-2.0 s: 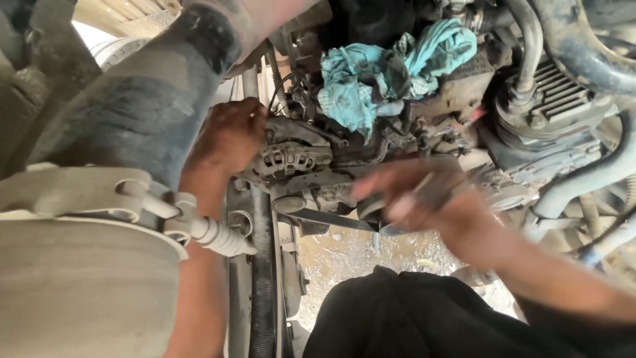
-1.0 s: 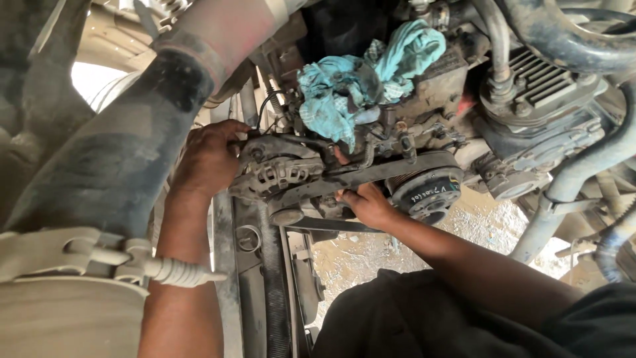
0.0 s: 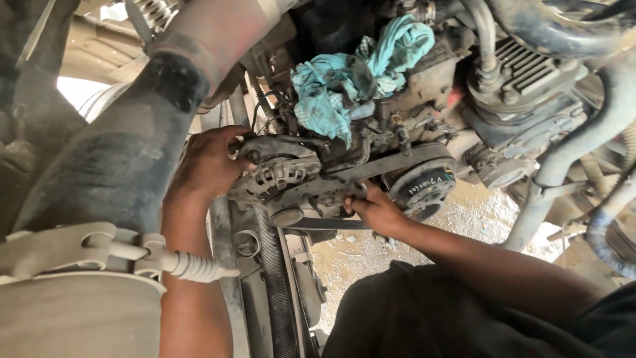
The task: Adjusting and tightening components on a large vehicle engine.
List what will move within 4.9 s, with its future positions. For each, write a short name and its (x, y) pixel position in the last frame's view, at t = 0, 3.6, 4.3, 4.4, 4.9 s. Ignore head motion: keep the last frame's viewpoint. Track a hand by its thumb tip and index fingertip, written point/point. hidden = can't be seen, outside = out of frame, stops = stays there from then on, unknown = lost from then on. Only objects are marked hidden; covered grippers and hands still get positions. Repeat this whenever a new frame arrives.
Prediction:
steel open-end wrench: (360, 192) hidden (349, 225) (347, 224) (354, 226)
left hand: (252, 165)/(245, 127) (242, 134)/(255, 138) (202, 160)/(197, 154) (199, 180)/(191, 171) (198, 154)/(174, 143)

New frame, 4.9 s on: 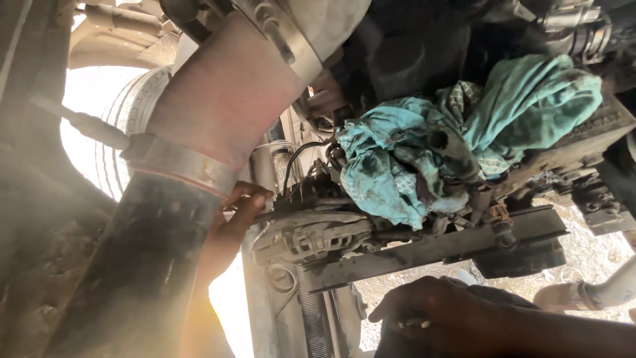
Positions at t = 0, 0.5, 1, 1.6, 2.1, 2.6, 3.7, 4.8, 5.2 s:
steel open-end wrench: (413, 324) (413, 328) (406, 335) (418, 340) (423, 331) (435, 357) outside outside (540, 353)
left hand: (223, 210)/(197, 190) (223, 252)/(189, 239) (253, 265)/(237, 243) (264, 213)/(277, 205) (278, 208)/(270, 189) (261, 306)/(264, 282) outside (214, 228)/(224, 221) (204, 209)/(230, 218)
right hand: (404, 333)/(383, 317) (399, 336)/(377, 328) (395, 344)/(379, 337) (398, 333)/(380, 324) (409, 339)/(392, 325) outside/(385, 347) outside outside outside

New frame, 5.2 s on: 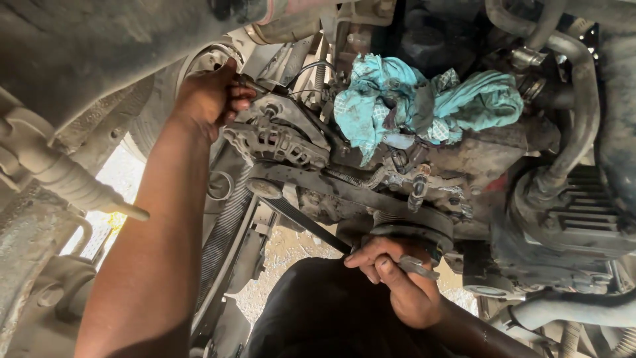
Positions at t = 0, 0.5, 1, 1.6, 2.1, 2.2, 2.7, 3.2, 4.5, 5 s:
steel open-end wrench: (417, 268) (409, 259) (399, 264) (388, 259) (372, 250) (374, 247) (377, 247) (375, 243) (303, 202) (283, 196)
threaded alternator tensioner rod: (280, 92) (286, 91) (287, 89) (300, 98) (292, 99) (278, 83) (245, 137) (261, 135) (272, 169) (267, 166)
left hand: (234, 58)/(245, 82) (241, 51)/(258, 78) (239, 47)/(258, 68) (247, 39)/(264, 66) (280, 67)/(300, 77) (266, 54)/(285, 74) (181, 85)/(207, 104) (221, 73)/(241, 115) (157, 136)/(210, 157) (271, 168)/(258, 150)
right hand: (385, 259)/(354, 264) (374, 255)/(344, 264) (367, 260)/(341, 267) (356, 251)/(334, 262) (340, 245)/(320, 259) (341, 247)/(320, 259) (344, 245)/(324, 256) (344, 242)/(323, 251) (307, 196)/(297, 162) (304, 182)/(301, 150)

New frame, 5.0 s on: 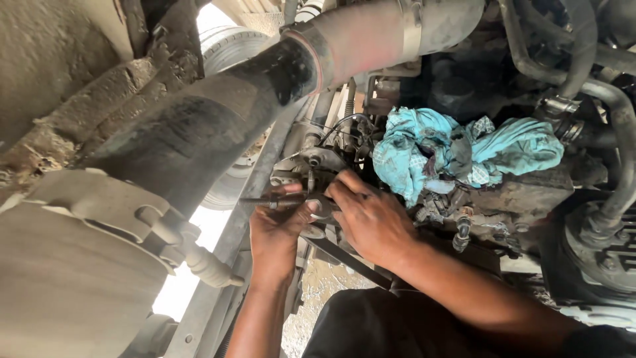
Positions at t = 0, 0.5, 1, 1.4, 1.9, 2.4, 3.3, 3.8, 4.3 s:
steel open-end wrench: (323, 229) (381, 287) (374, 279) (397, 248) (410, 243) (428, 249) (406, 234) (424, 250) (416, 240)
threaded alternator tensioner rod: (310, 203) (312, 191) (324, 181) (330, 182) (328, 181) (330, 179) (327, 179) (329, 174) (325, 181)
left hand: (313, 204)/(300, 188) (311, 184)/(306, 180) (309, 171)/(293, 168) (331, 183)/(303, 163) (333, 175)/(304, 162) (332, 169)/(305, 159) (330, 174)/(312, 160) (331, 169)/(308, 165) (324, 173)/(308, 164)
right hand: (342, 215)/(338, 186) (378, 268)/(353, 252) (384, 276)/(358, 247) (390, 244)/(379, 217) (396, 241)/(383, 215) (411, 238)/(391, 218) (386, 232)/(368, 211) (408, 236)/(384, 222) (399, 240)/(374, 226)

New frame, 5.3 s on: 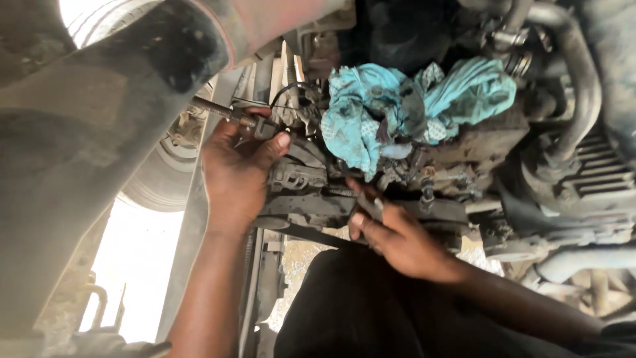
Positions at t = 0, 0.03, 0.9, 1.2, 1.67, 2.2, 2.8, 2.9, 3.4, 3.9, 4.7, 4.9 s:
steel open-end wrench: (372, 211) (372, 208) (369, 212) (360, 211) (365, 212) (362, 211) (369, 211) (365, 214) (259, 98) (273, 71) (270, 88) (270, 88)
threaded alternator tensioner rod: (280, 134) (281, 133) (282, 137) (281, 131) (284, 117) (289, 114) (289, 126) (286, 123) (277, 114) (271, 116) (276, 131) (278, 129)
left hand: (289, 139)/(273, 118) (288, 139)/(273, 117) (293, 142)/(278, 123) (278, 131)/(255, 124) (273, 125)/(255, 120) (279, 112)/(271, 117) (276, 119)/(273, 122) (274, 118)/(272, 121) (275, 113)/(272, 110) (281, 117)/(268, 109) (253, 121)/(251, 120) (238, 103)/(244, 108)
right hand: (358, 218)/(347, 183) (357, 217)/(347, 181) (350, 214)/(342, 177) (340, 214)/(339, 169) (347, 217)/(340, 225) (347, 215)/(340, 193) (359, 220)/(353, 208) (356, 226)/(348, 213) (296, 105)/(299, 106) (269, 101)/(267, 94) (270, 113)/(261, 108) (272, 112)/(260, 107)

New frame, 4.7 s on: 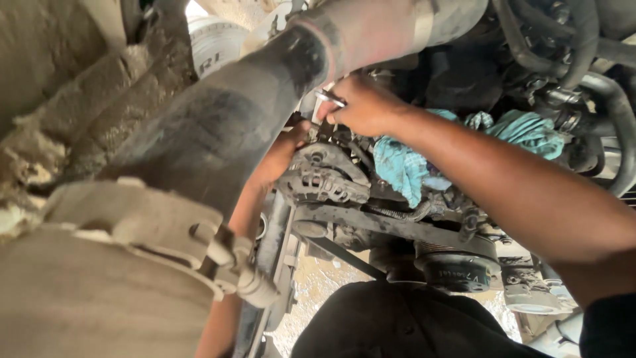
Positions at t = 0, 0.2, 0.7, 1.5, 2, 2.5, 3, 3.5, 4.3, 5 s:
steel open-end wrench: (333, 98) (333, 98) (328, 98) (380, 207) (467, 131) (505, 135) (412, 197) (288, 281) outside outside
teal rag: (452, 149) (452, 149) (452, 149) (452, 149) (443, 128) (489, 104) hidden hidden hidden hidden
left hand: (310, 126)/(306, 125) (299, 108)/(301, 114) (297, 111)/(303, 117) (287, 128)/(302, 135) (377, 179)/(372, 151) (489, 143)/(477, 128) (469, 157)/(457, 121) (357, 273)/(337, 252) outside outside
right hand: (329, 120)/(321, 115) (331, 120)/(321, 113) (328, 126)/(318, 119) (399, 179)/(376, 160) (460, 135)/(460, 112) (509, 142)/(507, 109) (409, 195)/(396, 180) (259, 317)/(253, 318) outside outside

